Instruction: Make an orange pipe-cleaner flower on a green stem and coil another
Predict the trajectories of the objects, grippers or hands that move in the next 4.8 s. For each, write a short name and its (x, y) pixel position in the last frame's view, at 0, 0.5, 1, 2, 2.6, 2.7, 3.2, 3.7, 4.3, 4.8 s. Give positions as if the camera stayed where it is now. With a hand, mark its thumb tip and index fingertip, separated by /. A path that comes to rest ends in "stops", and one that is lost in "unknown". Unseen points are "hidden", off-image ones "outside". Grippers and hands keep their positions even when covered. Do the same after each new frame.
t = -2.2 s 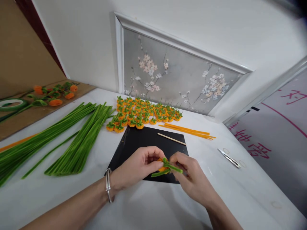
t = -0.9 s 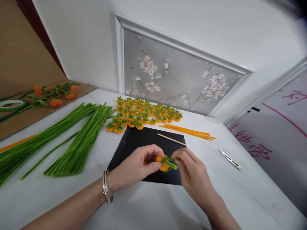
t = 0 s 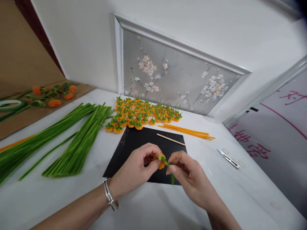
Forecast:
orange pipe-cleaner flower with green stem: (163, 162) (166, 174) (162, 168) (163, 169) (161, 170) (161, 170) (161, 169) (158, 177) (162, 169) (162, 167)
left hand: (160, 161)/(162, 164) (166, 172)/(165, 178) (163, 166)/(163, 168) (159, 167)/(167, 169) (161, 163)/(168, 163) (161, 163)/(169, 164) (165, 164)/(168, 164) (167, 170)/(170, 179) (168, 165)/(174, 172) (166, 162)/(172, 160)
right hand: (172, 166)/(169, 166) (175, 156)/(171, 158) (181, 157)/(175, 162) (168, 166)/(167, 170) (165, 167)/(163, 167) (165, 167)/(163, 168) (166, 167)/(162, 168) (169, 172)/(162, 177) (169, 164)/(164, 171) (177, 157)/(171, 158)

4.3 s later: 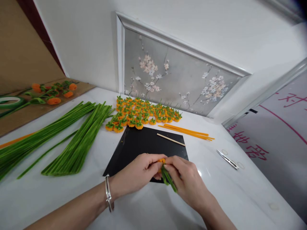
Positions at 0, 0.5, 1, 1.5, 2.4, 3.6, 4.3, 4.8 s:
orange pipe-cleaner flower with green stem: (163, 169) (163, 167) (163, 159) (162, 161) (164, 161) (163, 164) (164, 164) (164, 159)
left hand: (168, 165)/(175, 172) (167, 161)/(172, 160) (166, 157)/(169, 157) (164, 156)/(169, 156) (164, 159)/(164, 159) (168, 159)/(166, 159) (171, 158)/(166, 158) (167, 155)/(169, 151)
right hand: (169, 164)/(164, 171) (178, 156)/(172, 157) (173, 161)/(165, 161) (173, 162)/(165, 157) (169, 160)/(165, 161) (171, 163)/(164, 165) (174, 162)/(164, 165) (178, 155)/(174, 160)

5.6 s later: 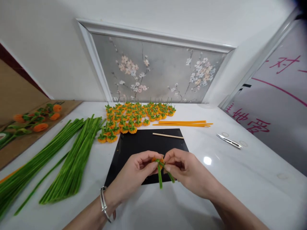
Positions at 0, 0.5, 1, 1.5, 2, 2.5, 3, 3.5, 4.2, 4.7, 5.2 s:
left hand: (163, 163)/(163, 161) (161, 162)/(160, 165) (161, 162)/(159, 166) (159, 164)/(159, 169) (158, 162)/(157, 168) (158, 163)/(162, 166) (158, 155)/(157, 163) (159, 157)/(155, 160) (160, 161)/(158, 165) (160, 159)/(157, 164) (161, 162)/(158, 167)
right hand: (168, 167)/(165, 167) (163, 162)/(163, 158) (167, 164)/(162, 168) (167, 165)/(164, 170) (167, 161)/(165, 165) (166, 164)/(164, 171) (168, 155)/(164, 158) (164, 163)/(165, 163) (163, 167)/(162, 166) (161, 163)/(166, 160) (160, 159)/(164, 158)

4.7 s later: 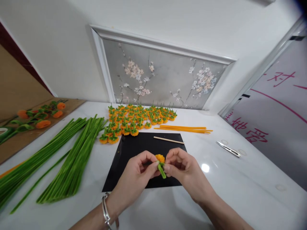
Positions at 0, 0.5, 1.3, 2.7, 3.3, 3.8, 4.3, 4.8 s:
orange pipe-cleaner flower with green stem: (160, 164) (161, 164) (160, 170) (158, 170) (162, 170) (163, 165) (161, 165) (161, 164)
left hand: (163, 162)/(160, 167) (164, 165)/(161, 170) (166, 165)/(159, 170) (160, 165)/(158, 172) (161, 165)/(161, 172) (160, 162)/(161, 167) (158, 157)/(160, 166) (162, 167)/(165, 159)
right hand: (163, 166)/(169, 163) (163, 162)/(166, 161) (168, 166)/(163, 174) (169, 163)/(167, 166) (175, 167)/(162, 172) (172, 164)/(164, 164) (171, 163)/(165, 160) (172, 163)/(167, 166)

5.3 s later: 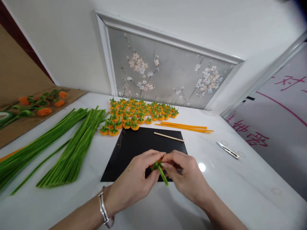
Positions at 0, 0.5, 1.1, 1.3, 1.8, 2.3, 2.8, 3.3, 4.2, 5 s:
orange pipe-cleaner flower with green stem: (157, 166) (161, 162) (161, 160) (161, 160) (162, 158) (162, 155) (160, 154) (162, 159) stops
left hand: (156, 170)/(173, 162) (163, 165)/(169, 156) (163, 163)/(163, 156) (163, 162)/(161, 158) (162, 160)/(162, 156) (164, 165)/(162, 142) (159, 162)/(163, 145) (164, 169)/(165, 148) (164, 166)/(163, 147) (162, 165)/(161, 155)
right hand: (166, 164)/(162, 167) (168, 161)/(167, 165) (168, 159)/(161, 157) (168, 159)/(162, 158) (169, 162)/(166, 149) (173, 158)/(170, 161) (171, 156)/(167, 155) (167, 158)/(160, 163) (174, 158)/(171, 164) (171, 159)/(168, 160)

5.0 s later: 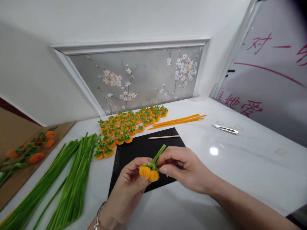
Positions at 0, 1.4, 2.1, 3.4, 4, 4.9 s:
orange pipe-cleaner flower with green stem: (150, 171) (157, 170) (161, 175) (160, 178) (152, 169) (152, 155)
left hand: (151, 177)/(150, 165) (154, 172)/(156, 160) (156, 179)/(160, 165) (152, 183)/(162, 164) (148, 167)/(151, 158) (149, 166)/(146, 147)
right hand: (159, 168)/(156, 170) (165, 166)/(161, 171) (166, 172)/(166, 178) (168, 172)/(164, 180) (164, 163)/(158, 168) (159, 165)/(162, 175)

